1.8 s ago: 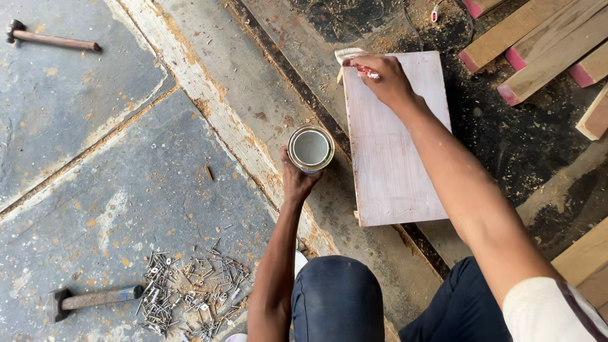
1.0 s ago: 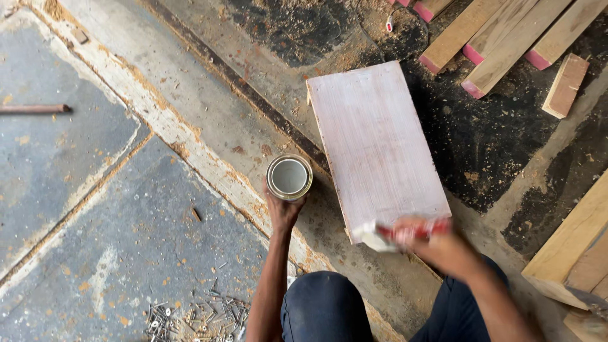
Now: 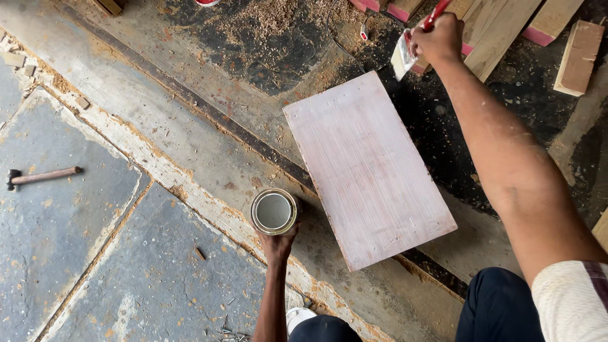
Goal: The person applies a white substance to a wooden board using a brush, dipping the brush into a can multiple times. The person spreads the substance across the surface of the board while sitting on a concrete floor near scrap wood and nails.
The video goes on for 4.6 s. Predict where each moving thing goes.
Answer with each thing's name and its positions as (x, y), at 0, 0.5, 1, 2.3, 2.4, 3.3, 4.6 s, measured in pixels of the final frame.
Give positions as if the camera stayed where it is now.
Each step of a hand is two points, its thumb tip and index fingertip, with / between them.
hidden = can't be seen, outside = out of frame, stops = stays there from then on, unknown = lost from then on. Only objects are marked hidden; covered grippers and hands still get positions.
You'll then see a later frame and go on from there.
red-handled paintbrush with white bristles: (416, 40) (386, 106) (424, 212) (439, 213) (459, 206) (333, 218) (299, 173)
small blue and white paint can: (275, 212) (266, 207) (254, 216) (238, 225) (237, 223) (240, 229) (248, 229)
left hand: (301, 223)/(259, 207) (294, 219)/(247, 204) (280, 230)/(239, 213) (270, 233)/(219, 224) (269, 232)/(219, 223) (269, 239)/(221, 227) (279, 238)/(230, 230)
right hand: (414, 31)/(419, 28) (395, 114)/(384, 106) (439, 227)/(427, 214) (452, 214)/(451, 206) (470, 207)/(470, 197) (338, 222)/(337, 211) (306, 168)/(306, 159)

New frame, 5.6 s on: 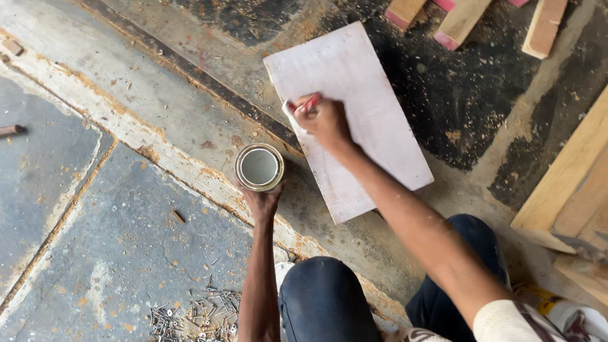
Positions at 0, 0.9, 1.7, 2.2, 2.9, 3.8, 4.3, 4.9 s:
red-handled paintbrush with white bristles: (301, 110) (346, 190) (350, 161) (322, 143) (310, 149) (363, 122) (351, 144) (339, 139)
small blue and white paint can: (259, 167) (282, 162) (289, 158) (275, 159) (274, 159) (275, 153) stops
left hand: (285, 180)/(239, 166) (303, 176)/(258, 162) (303, 174)/(271, 149) (294, 172)/(254, 153) (287, 168)/(246, 151) (285, 170)/(246, 150) (285, 168)/(238, 153) (287, 167)/(239, 152)
right hand: (299, 113)/(299, 105) (359, 199)/(342, 195) (359, 157)/(360, 150) (331, 140)/(334, 131) (310, 144)/(314, 136) (369, 119)/(370, 111) (355, 139)/(355, 129) (342, 137)/(344, 131)

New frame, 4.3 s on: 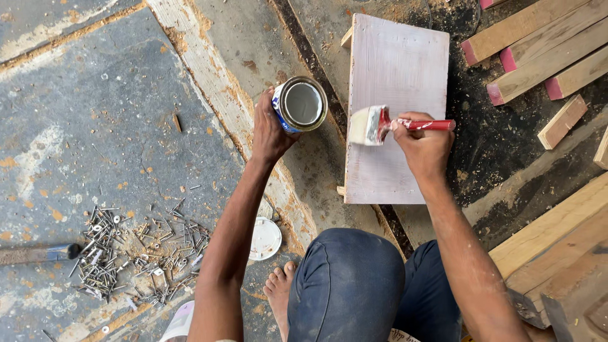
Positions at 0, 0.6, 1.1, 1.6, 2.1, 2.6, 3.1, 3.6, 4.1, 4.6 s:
red-handled paintbrush with white bristles: (389, 125) (378, 116) (375, 130) (383, 87) (375, 129) (378, 63) (379, 93) (389, 6) (390, 26) (385, 94)
small blue and white paint can: (299, 105) (299, 106) (298, 107) (299, 110) (300, 106) (303, 108) (305, 106) (304, 114) (310, 114) (304, 109)
left hand: (304, 128)/(270, 90) (306, 128)/(271, 89) (305, 127)/(271, 90) (306, 128)/(271, 94) (307, 130)/(273, 93) (304, 132)/(278, 95) (307, 130)/(279, 91) (308, 138)/(277, 99) (313, 136)/(284, 99) (306, 131)/(276, 97)
right hand: (395, 122)/(399, 112) (383, 116)/(387, 110) (378, 129)/(380, 123) (381, 88)/(386, 79) (380, 125)/(382, 121) (376, 63)/(378, 63) (376, 94)/(382, 91) (384, 5)/(390, 2) (386, 26)/(395, 22) (383, 98)/(388, 88)

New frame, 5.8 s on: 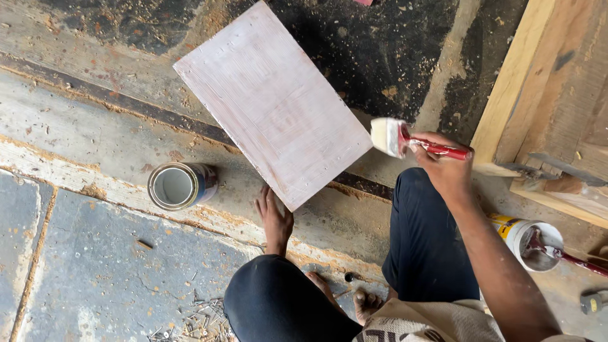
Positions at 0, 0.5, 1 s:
red-handled paintbrush with white bristles: (409, 141) (411, 163) (407, 160)
left hand: (284, 209)/(271, 188) (306, 207)/(295, 187) (300, 203)/(295, 193)
right hand: (409, 149)/(409, 138) (415, 162)/(416, 154) (413, 164)/(417, 156)

